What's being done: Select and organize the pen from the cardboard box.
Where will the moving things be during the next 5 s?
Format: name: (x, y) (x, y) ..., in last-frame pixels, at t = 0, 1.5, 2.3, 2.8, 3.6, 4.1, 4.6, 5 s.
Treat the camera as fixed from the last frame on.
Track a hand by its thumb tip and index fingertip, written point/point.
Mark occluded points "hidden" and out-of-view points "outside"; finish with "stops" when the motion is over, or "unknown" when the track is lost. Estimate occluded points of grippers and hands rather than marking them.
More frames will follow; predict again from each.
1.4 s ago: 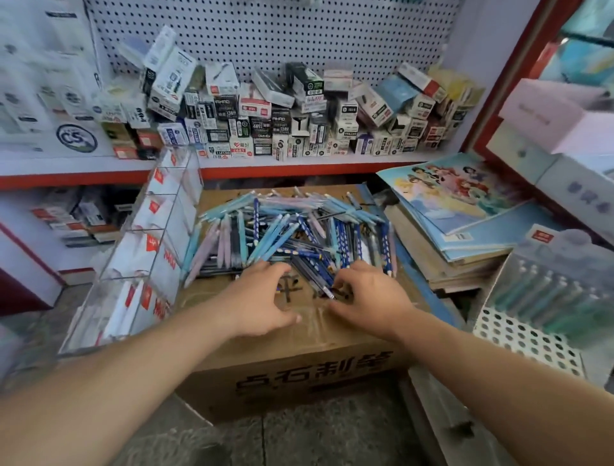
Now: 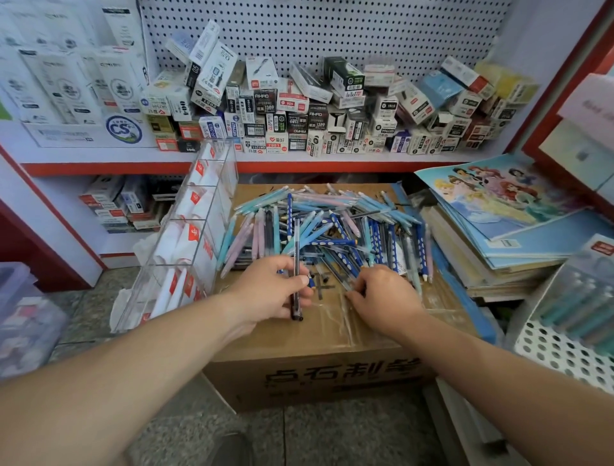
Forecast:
bunch of black gel pens: (296, 274) (306, 274) (312, 273) (310, 272) (331, 274) (315, 275) (319, 279) (337, 280)
left hand: (304, 279)/(310, 276) (318, 246)/(322, 251) (324, 276)/(320, 260) (317, 268)/(318, 259) (339, 276)/(342, 270) (325, 279)/(325, 271) (328, 282)/(328, 273) (346, 281)/(350, 274)
right hand: (350, 286)/(358, 293) (378, 272)/(374, 281) (352, 290)/(357, 285) (361, 291)/(372, 300) (343, 312)/(349, 303) (367, 288)/(375, 291) (388, 284)/(389, 291) (360, 302)/(363, 302)

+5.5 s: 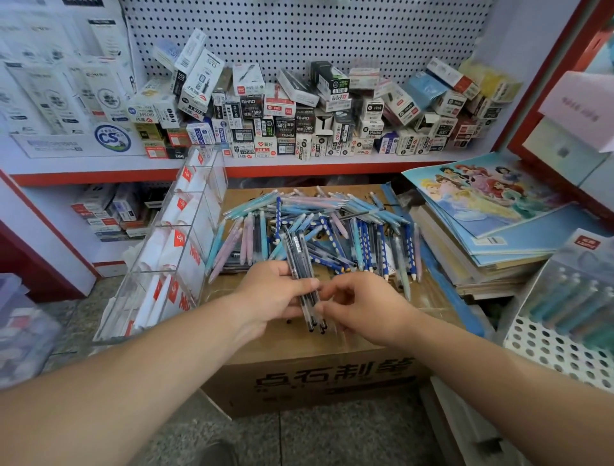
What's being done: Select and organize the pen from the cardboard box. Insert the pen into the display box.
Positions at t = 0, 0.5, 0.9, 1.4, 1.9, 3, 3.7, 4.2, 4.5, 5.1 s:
bunch of black gel pens: (304, 281) (296, 275) (292, 274) (329, 278) (500, 307) outside outside outside outside outside
black gel pen: hidden (327, 252) (336, 252) (388, 264) outside hidden hidden hidden hidden outside
left hand: (317, 287)/(316, 280) (310, 283)/(307, 272) (308, 284)/(304, 273) (345, 292)/(337, 278) (520, 326)/(510, 313) outside outside outside outside outside
right hand: (317, 305)/(322, 309) (344, 261)/(348, 261) (363, 259)/(361, 261) (426, 285)/(435, 285) outside/(597, 326) unknown

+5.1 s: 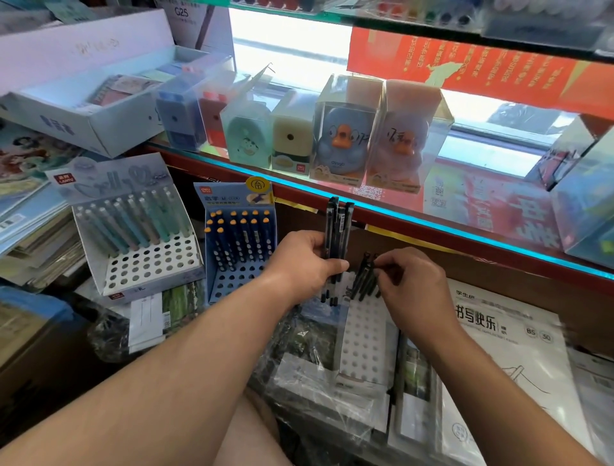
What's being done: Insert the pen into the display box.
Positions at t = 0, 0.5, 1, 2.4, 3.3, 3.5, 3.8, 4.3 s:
bunch of black gel pens: (336, 250) (357, 259) (341, 256) (363, 270) (343, 263) (344, 263) (359, 270) (341, 268)
black gel pen: (369, 277) (383, 279) stops
left hand: (347, 263)/(347, 253) (366, 280)/(373, 267) (352, 269)/(351, 258) (373, 290)/(378, 278) (360, 279)/(358, 262) (361, 283)/(357, 261) (372, 293)/(370, 281) (357, 294)/(354, 277)
right hand: (379, 268)/(374, 259) (384, 227)/(386, 217) (407, 250)/(409, 234) (397, 233)/(395, 227) (399, 273)/(389, 262) (388, 274)/(387, 262) (391, 252)/(396, 243) (405, 233)/(408, 230)

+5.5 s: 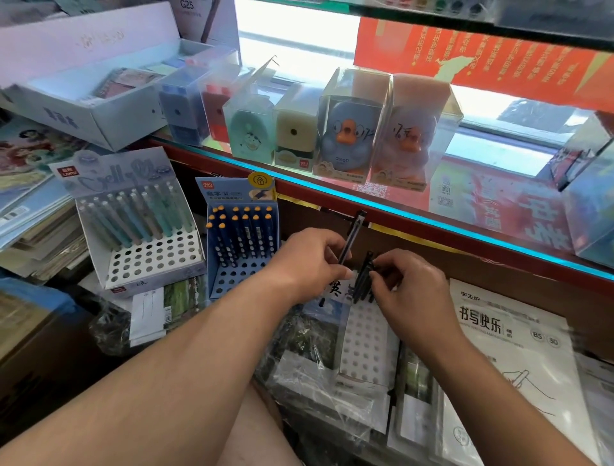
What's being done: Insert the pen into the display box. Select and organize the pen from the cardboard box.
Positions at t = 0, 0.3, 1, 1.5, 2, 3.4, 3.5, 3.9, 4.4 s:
bunch of black gel pens: (342, 258) (348, 259) (376, 280) (376, 280) (376, 280) hidden hidden hidden hidden
left hand: (353, 270)/(352, 259) (358, 273)/(360, 261) (343, 313)/(338, 292) (365, 327)/(351, 297) (360, 316)/(351, 289) outside outside outside outside
right hand: (372, 272)/(371, 262) (378, 254)/(382, 237) (402, 257)/(402, 242) (389, 274)/(386, 256) (374, 286)/(375, 274) outside outside outside outside

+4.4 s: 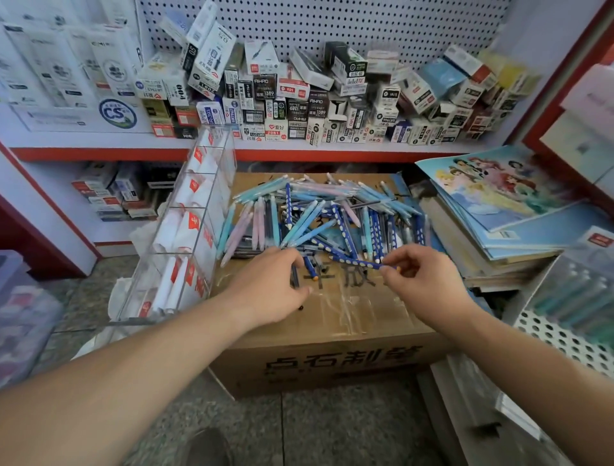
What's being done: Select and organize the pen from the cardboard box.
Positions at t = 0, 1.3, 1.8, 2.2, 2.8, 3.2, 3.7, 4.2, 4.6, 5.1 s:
bunch of blue spotted pencils: (357, 262) (305, 265) (308, 267) (316, 253) (309, 267) (308, 268) (332, 264) (342, 278) (343, 271) (354, 275)
left hand: (314, 285)/(306, 264) (313, 271)/(315, 268) (316, 274)/(318, 272) (322, 258)/(326, 253) (316, 274)/(317, 267) (315, 276)/(316, 267) (339, 271)/(347, 263) (351, 295)/(352, 278) (354, 285)/(355, 269) (363, 289)/(364, 274)
right hand: (382, 266)/(384, 268) (369, 241)/(374, 248) (355, 274)/(363, 279) (389, 203)/(388, 212) (347, 254)/(357, 254) (357, 244)/(365, 252) (373, 224)/(371, 236) (351, 250)/(353, 248) (418, 243)/(417, 242) (416, 259)/(425, 257)

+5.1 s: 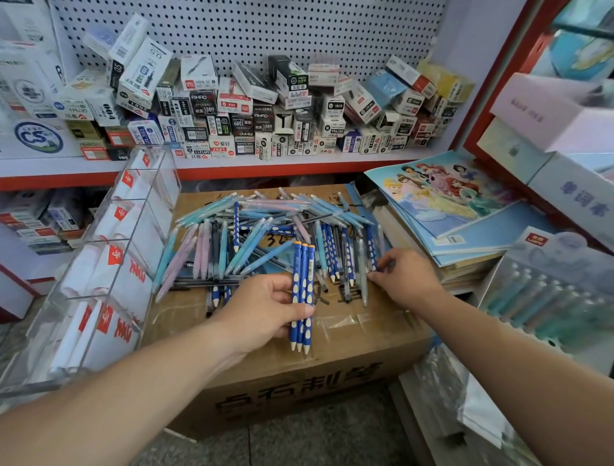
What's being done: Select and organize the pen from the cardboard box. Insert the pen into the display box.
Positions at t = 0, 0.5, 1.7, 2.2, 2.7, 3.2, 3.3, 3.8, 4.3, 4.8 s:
bunch of blue spotted pencils: (302, 297) (303, 297) (299, 283) (291, 279) (284, 286) (282, 284) (282, 285) (308, 288) (502, 320) outside
blue spotted pencil: (332, 252) (332, 252) (332, 252) (332, 252) (332, 252) (328, 252) (331, 257) (361, 255) outside outside
left hand: (312, 311)/(313, 295) (312, 311)/(313, 294) (310, 296)/(310, 280) (302, 295)/(300, 276) (297, 299)/(292, 281) (293, 300)/(290, 280) (296, 301)/(292, 281) (320, 307)/(318, 284) (519, 348)/(510, 317) outside
right hand: (369, 271)/(378, 268) (375, 276)/(382, 277) (310, 311)/(322, 318) (308, 293)/(315, 303) (324, 270)/(331, 268) (336, 275)/(347, 279) (340, 285)/(347, 282) (361, 286)/(371, 296) outside outside

